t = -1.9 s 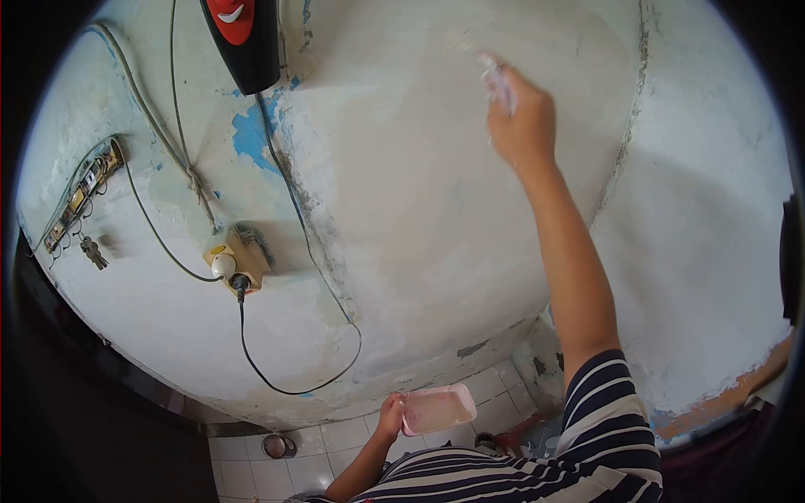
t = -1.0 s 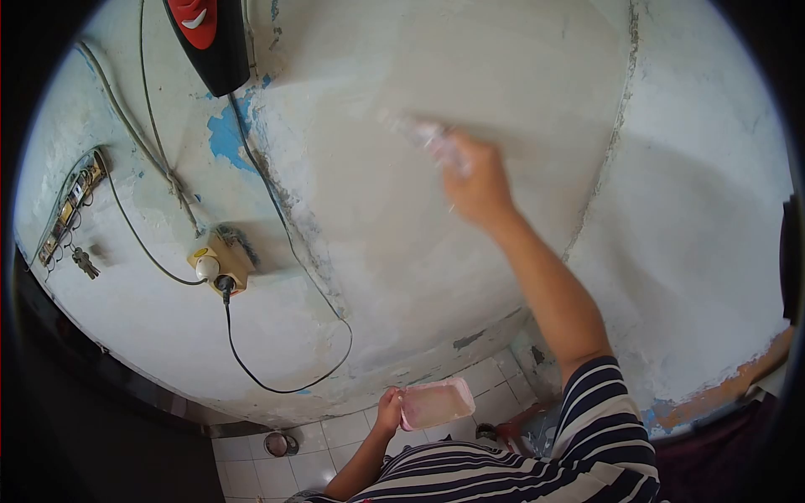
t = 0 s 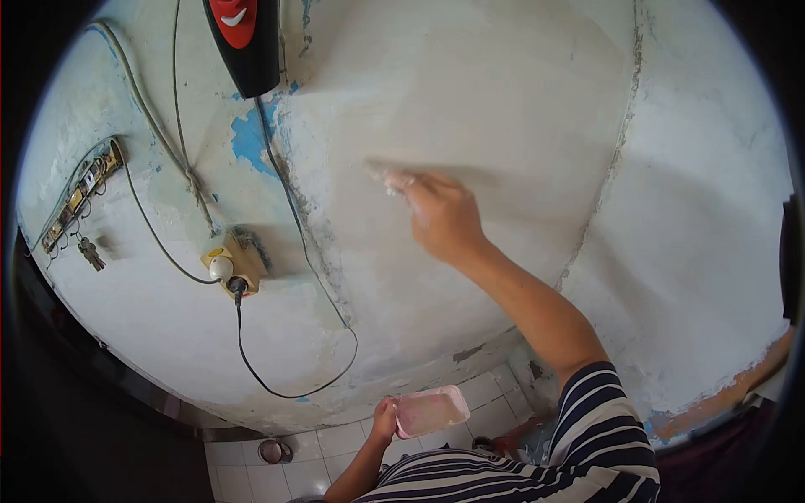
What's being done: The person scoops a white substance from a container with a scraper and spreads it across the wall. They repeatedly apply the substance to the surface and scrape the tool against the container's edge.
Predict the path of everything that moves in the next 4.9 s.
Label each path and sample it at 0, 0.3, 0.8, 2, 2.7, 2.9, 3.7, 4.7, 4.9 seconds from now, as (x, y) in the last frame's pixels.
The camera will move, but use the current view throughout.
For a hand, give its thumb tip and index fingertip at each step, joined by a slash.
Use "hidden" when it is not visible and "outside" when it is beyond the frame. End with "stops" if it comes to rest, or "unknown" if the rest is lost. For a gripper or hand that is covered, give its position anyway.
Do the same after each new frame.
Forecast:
pink plastic container: (431, 411) (432, 414) (439, 412) (454, 398) (462, 390) (463, 387) (469, 390) (443, 352) (445, 344)
red putty scraper: (395, 180) (511, 16) (497, 43) (512, 10) (475, 47) (451, 118) (476, 65) (504, 290) (507, 305)
left hand: (396, 402)/(401, 408) (395, 402)/(399, 409) (404, 401)/(408, 407) (418, 393)/(423, 399) (425, 386)/(430, 392) (426, 381)/(431, 388) (433, 384)/(438, 391) (402, 360)/(409, 365) (402, 352)/(409, 356)
right hand: (409, 199)/(395, 181) (514, 34)/(509, 20) (508, 68)/(495, 45) (517, 32)/(508, 6) (488, 69)/(485, 63) (463, 128)/(444, 115) (492, 88)/(481, 72) (528, 287)/(513, 272) (522, 304)/(514, 297)

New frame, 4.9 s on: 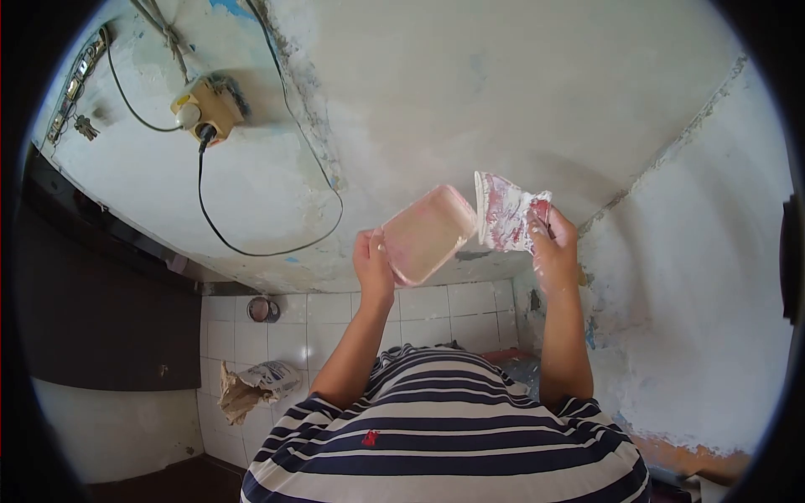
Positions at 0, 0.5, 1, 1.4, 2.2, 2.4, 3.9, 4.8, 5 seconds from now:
pink plastic container: (428, 235) (434, 226) (451, 230) (479, 235) (500, 234) (500, 232) (455, 259) (398, 270) (395, 270)
red putty scraper: (511, 214) (502, 255) (524, 251) (540, 248) (552, 244) (557, 242) (591, 219) hidden outside
left hand: (375, 230)/(384, 237) (384, 226)/(393, 233) (396, 231)/(405, 239) (436, 235)/(436, 238) (454, 236)/(457, 239) (452, 236)/(457, 241) (402, 271)/(426, 253) (349, 268)/(378, 258) (345, 267)/(373, 261)
right hand: (529, 220)/(523, 209) (509, 269)/(505, 246) (535, 263)/(534, 253) (549, 261)/(547, 252) (559, 258)/(558, 253) (566, 252)/(565, 245) (609, 236)/(607, 215) unknown

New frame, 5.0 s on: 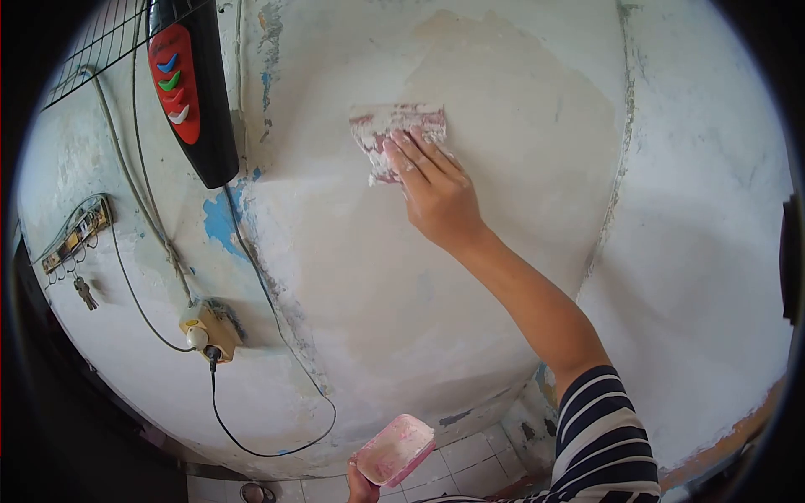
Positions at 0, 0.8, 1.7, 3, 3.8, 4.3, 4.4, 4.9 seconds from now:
red putty scraper: (399, 140) (480, 31) (482, 69) (370, 272) (435, 141) (453, 344) (465, 355) (442, 416)
left hand: (350, 457)/(371, 448) (351, 450)/(371, 442) (359, 448)/(381, 440) (353, 454)/(373, 447) (353, 457)/(371, 451) (335, 446)/(355, 437) (332, 442)/(353, 434) (330, 440)/(356, 433)
right hand: (416, 169)/(398, 141) (499, 61)/(486, 32) (492, 105)/(481, 67) (377, 286)/(358, 274) (462, 140)/(456, 123) (486, 351)/(475, 321) (492, 368)/(484, 348) (468, 427)/(450, 422)

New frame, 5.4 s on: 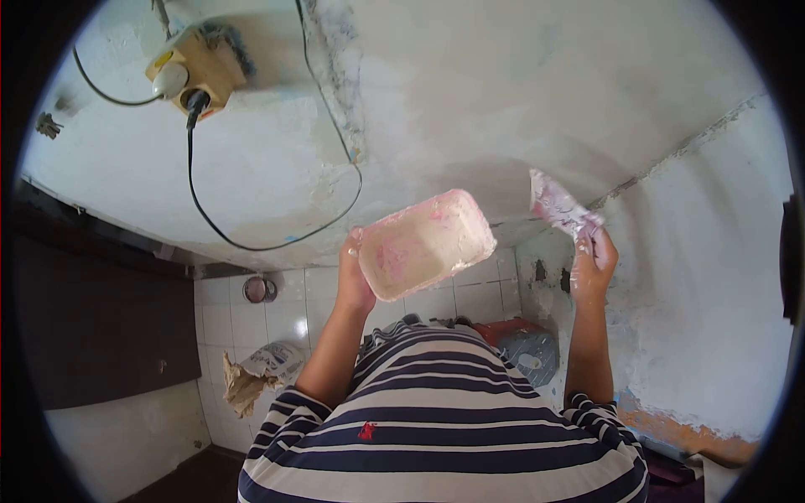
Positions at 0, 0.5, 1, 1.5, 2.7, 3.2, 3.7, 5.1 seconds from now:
pink plastic container: (424, 245) (426, 260) (417, 264) (430, 265) (431, 269) (429, 276) (424, 274) (423, 273)
red putty scraper: (562, 210) (678, 84) hidden hidden hidden hidden hidden outside
left hand: (352, 234)/(381, 227) (365, 250)/(388, 243) (360, 257)/(380, 247) (374, 252)/(395, 246) (380, 260)/(396, 257) (377, 265)/(393, 261) (373, 265)/(386, 261) (372, 266)/(385, 260)
right hand: (572, 238)/(569, 215) (704, 123)/(698, 94) unknown

